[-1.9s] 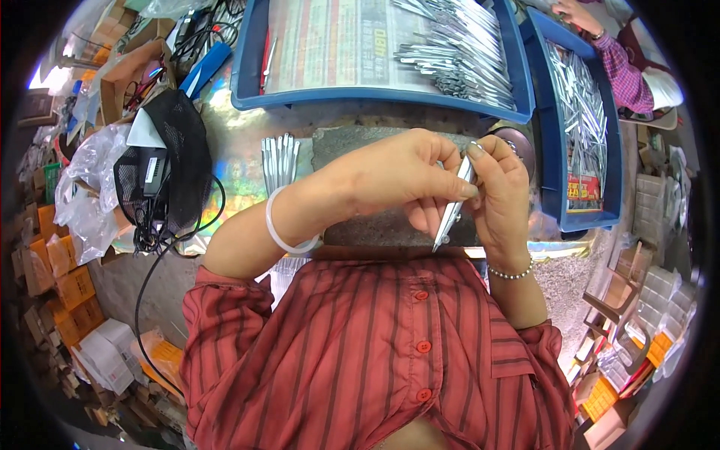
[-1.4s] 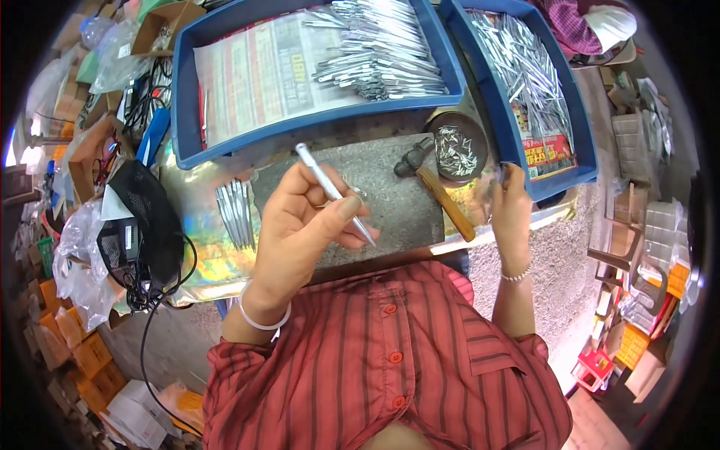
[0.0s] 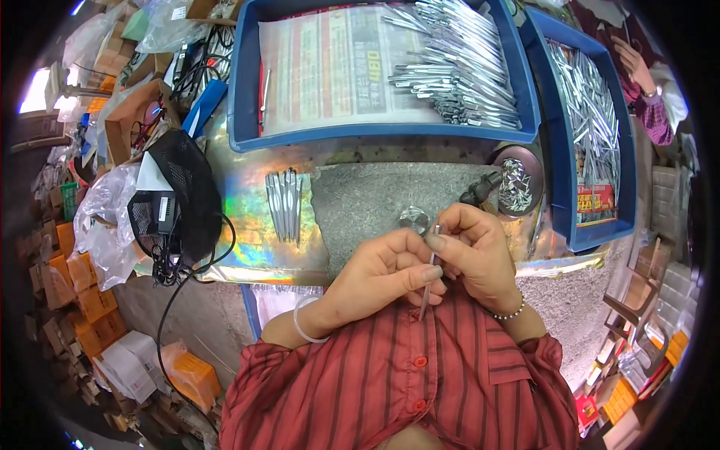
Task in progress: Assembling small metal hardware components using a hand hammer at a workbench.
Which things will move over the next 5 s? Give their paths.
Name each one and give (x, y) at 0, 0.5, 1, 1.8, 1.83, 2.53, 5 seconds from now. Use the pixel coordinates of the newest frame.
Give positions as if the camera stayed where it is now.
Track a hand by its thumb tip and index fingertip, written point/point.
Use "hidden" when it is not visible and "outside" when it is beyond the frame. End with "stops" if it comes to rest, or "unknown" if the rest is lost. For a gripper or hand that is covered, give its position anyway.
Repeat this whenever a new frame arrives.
slim silver metal leg: (430, 272) (431, 270) (430, 271) (426, 274) (426, 275) (424, 285) (274, 208)
left hand: (429, 271)/(429, 263) (432, 269)/(432, 261) (429, 269)/(431, 260) (434, 282)/(424, 264) (434, 283)/(423, 265) (427, 280)/(433, 271) (268, 195)/(260, 186)
right hand: (432, 238)/(437, 237) (433, 238)/(435, 234) (428, 237)/(431, 232) (432, 237)/(426, 234) (432, 238)/(426, 235) (424, 249)/(425, 246) unknown

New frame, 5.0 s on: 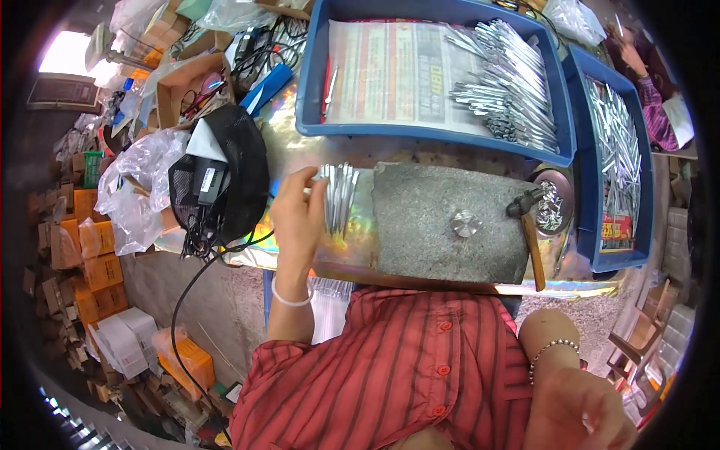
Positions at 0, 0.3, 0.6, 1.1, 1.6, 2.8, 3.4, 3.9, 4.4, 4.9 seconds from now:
slim silver metal leg with flat end: hidden hidden hidden hidden hidden (475, 28) (427, 244) (425, 231) (405, 229) (393, 222)
wooden-handled ball-peen hammer: (529, 228) (529, 228) (529, 228) (522, 223) (518, 228) (506, 222) (555, 245) (577, 238) (553, 213) (571, 207)
left hand: (321, 184)/(314, 174) (320, 185)/(317, 173) (331, 176)/(344, 164) (396, 96)/(414, 82) (445, 34)/(460, 32) (440, 22)/(440, 16) (414, 249)/(418, 249) (433, 238)/(439, 233) (426, 236)/(432, 229) (423, 231)/(428, 222)

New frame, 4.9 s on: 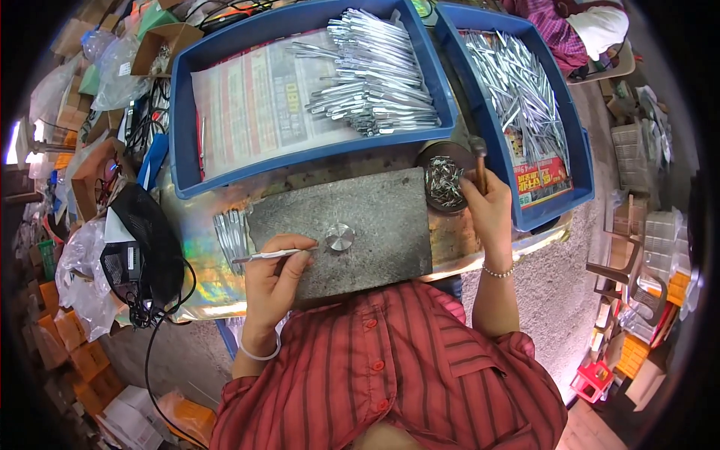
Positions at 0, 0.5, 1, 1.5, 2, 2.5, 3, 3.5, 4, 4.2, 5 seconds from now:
slim silver metal leg with flat end: (273, 255) (297, 260) (321, 258) (326, 252) (326, 254) (326, 256) (282, 239) (299, 240) (303, 240) (304, 241) (355, 263)
wooden-handled ball-peen hammer: (480, 172) (477, 192) (432, 217) (426, 230) (414, 242) (402, 270) (402, 224) (401, 230) (400, 232) (398, 233) (395, 240)
left hand: (304, 256)/(309, 244) (329, 267)/(340, 256) (362, 274)/(371, 264) (345, 263)/(352, 251) (332, 259)/(347, 250) (332, 258)/(346, 256) (305, 246)/(308, 239) (328, 244)/(329, 241) (330, 241)/(333, 241) (330, 241)/(333, 241) (338, 260)/(349, 245)
right hand: (464, 180)/(469, 184) (450, 206)/(456, 203) (411, 242)/(413, 235) (394, 259)/(402, 249) (368, 267)/(378, 255) (367, 271)/(370, 254) (402, 244)/(397, 218) (391, 250)/(390, 231) (392, 254)/(390, 236) (391, 254)/(390, 236) (382, 269)/(379, 244)

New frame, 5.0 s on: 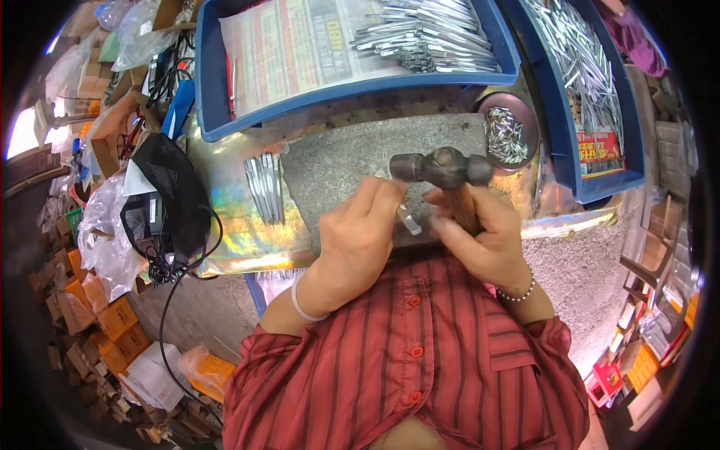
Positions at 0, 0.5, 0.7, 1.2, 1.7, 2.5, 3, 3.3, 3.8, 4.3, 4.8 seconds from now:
slim silver metal leg with flat end: (404, 215) (413, 197) (410, 197) (415, 197) (376, 181) (292, 153) (314, 163) (365, 210) (425, 220) (424, 215) (414, 225)
silver metal leg with side knob: (538, 188) hidden hidden hidden hidden hidden hidden (538, 230) (442, 218) (433, 214) (418, 226)
wooden-handled ball-peen hammer: (453, 191) (432, 197) (477, 227) (473, 258) (481, 265) (444, 165) stops
left hand: (385, 210)/(400, 192) (393, 204)/(396, 197) (392, 199)/(401, 192) (390, 197)/(402, 188) (389, 196)/(399, 188) (313, 164)/(323, 142) (338, 170)/(351, 159) (372, 214)/(386, 193) (411, 237)/(415, 215) (413, 231)/(407, 218) (419, 227)/(413, 220)
right hand: (436, 224)/(434, 194) (436, 231)/(432, 184) (497, 260)/(515, 191) (497, 284)/(491, 226) (511, 289)/(506, 235) (515, 190)/(523, 160) (543, 180)/(551, 162) (554, 215)/(545, 215) (433, 225)/(437, 210) (418, 225)/(426, 207) (423, 205)/(435, 205)

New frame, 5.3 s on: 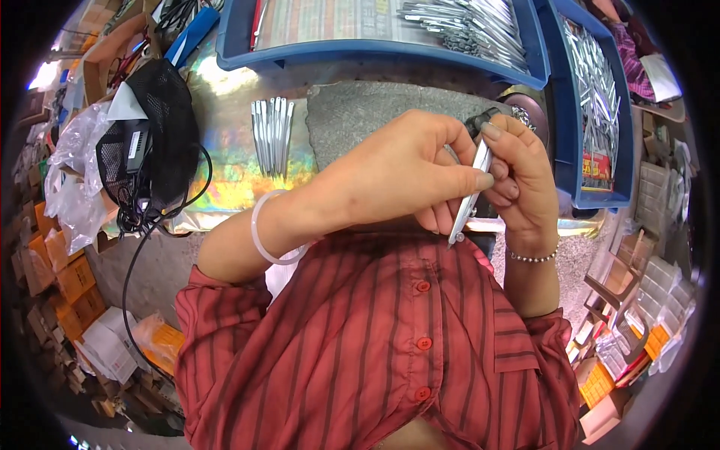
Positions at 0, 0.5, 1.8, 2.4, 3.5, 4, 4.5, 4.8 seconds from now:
slim silver metal leg with flat end: (471, 189) (472, 194) (367, 141) (384, 124) (425, 175) (442, 163) (448, 167) (449, 167)
silver metal leg with side knob: (472, 199) (477, 205) (542, 175) (555, 175) (555, 175) hidden hidden hidden
wooden-handled ball-peen hammer: (481, 121) (481, 121) (481, 121) (509, 147) (526, 156) (533, 152) (553, 209) (535, 206)
left hand: (487, 180)/(472, 177) (494, 179)/(476, 179) (379, 159)/(372, 146) (413, 149)/(411, 139) (416, 163)/(431, 154) (422, 172)/(432, 162) (423, 165)/(441, 156) (423, 165)/(440, 156)
right hand: (490, 128)/(499, 146) (493, 133)/(500, 151) (547, 161)/(552, 160) (494, 182)/(507, 153) (488, 195)/(495, 174) (477, 223)/(492, 170) (527, 257)/(544, 196) (523, 260)/(536, 199)

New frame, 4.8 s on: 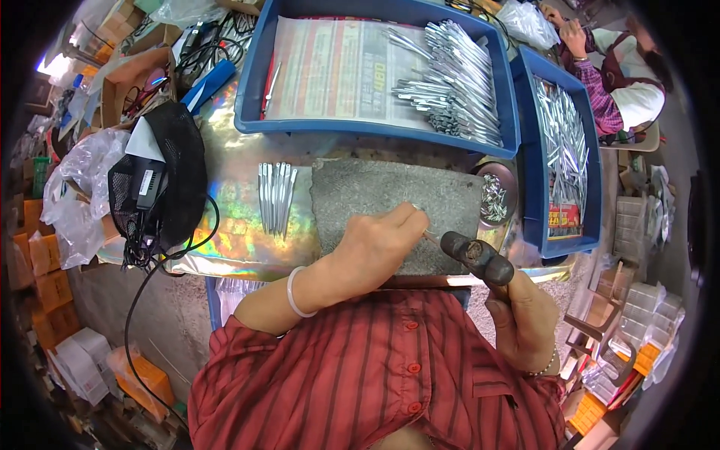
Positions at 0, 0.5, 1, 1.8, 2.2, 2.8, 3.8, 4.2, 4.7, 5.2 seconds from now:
slim silver metal leg with flat end: (428, 234) (423, 228) (360, 169) (403, 245) (442, 254) (445, 253) (432, 254) (438, 254) (447, 271) (459, 274)
silver metal leg with side knob: hidden hidden hidden (510, 279) (447, 273) (452, 255) (433, 262) (440, 261) (450, 275) (460, 280)
wooden-handled ball-peen hammer: (487, 270) (556, 272) (465, 204) stops
left hand: (406, 232)/(420, 226) (408, 232)/(417, 227) (379, 184)/(387, 173) (409, 238)/(417, 228) (427, 267)/(435, 249) (427, 267)/(430, 256) (446, 251)/(434, 246) (459, 241)/(443, 242) (472, 265)/(451, 263) (481, 271)/(459, 273)
right hand: (488, 308)/(496, 260) (514, 289)/(529, 261) (486, 236)/(496, 213) (521, 265)/(516, 267) (460, 265)/(458, 254) (443, 261)/(450, 249) (452, 209)/(457, 221) (461, 205)/(463, 220) (485, 225)/(480, 236) (493, 232)/(490, 243)

